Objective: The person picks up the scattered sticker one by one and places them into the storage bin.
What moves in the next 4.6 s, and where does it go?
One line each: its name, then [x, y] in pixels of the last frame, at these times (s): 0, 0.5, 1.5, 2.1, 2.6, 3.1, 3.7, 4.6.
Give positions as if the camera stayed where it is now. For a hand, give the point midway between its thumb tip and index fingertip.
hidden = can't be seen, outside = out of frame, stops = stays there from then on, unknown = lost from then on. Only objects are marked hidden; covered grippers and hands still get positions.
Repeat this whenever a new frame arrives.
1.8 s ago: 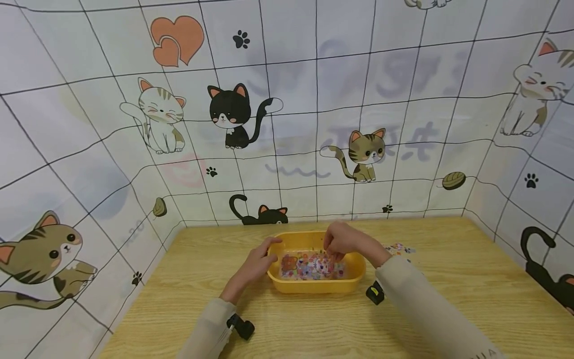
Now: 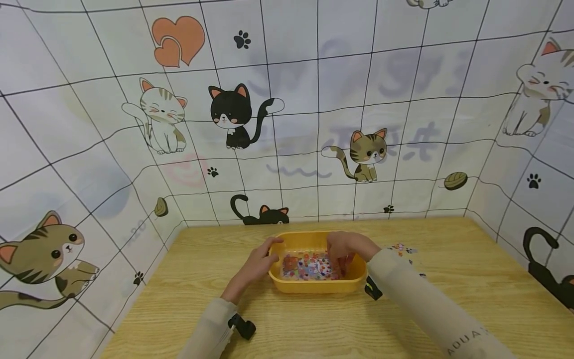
right hand: [335, 267] [336, 258] [353, 239] [399, 244] [416, 255] [420, 261] stops

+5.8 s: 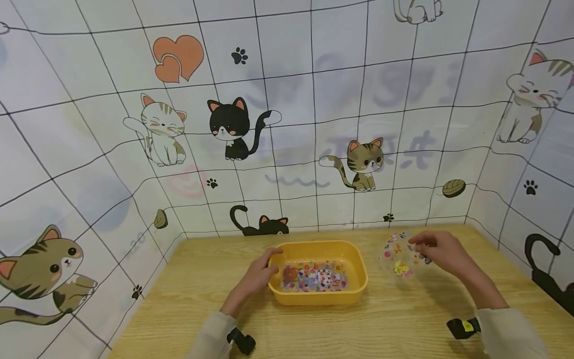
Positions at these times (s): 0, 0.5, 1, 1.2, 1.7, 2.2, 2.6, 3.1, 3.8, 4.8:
clear sticker sheet with yellow figure: [403, 255] [398, 248] [397, 246] [396, 246] [390, 245] [370, 243] [346, 244] [323, 256] [313, 270] [315, 276]
right hand: [416, 246] [411, 238] [407, 234] [405, 235] [400, 234] [379, 232] [352, 236] [326, 241] [324, 256] [335, 272]

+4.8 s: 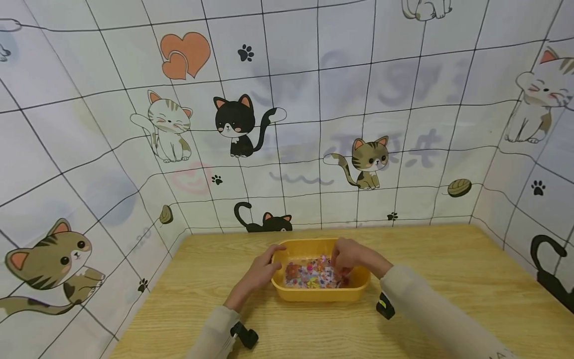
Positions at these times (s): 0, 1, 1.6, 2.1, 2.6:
right hand: [339, 270] [341, 273] [338, 272] [338, 265] [344, 244]

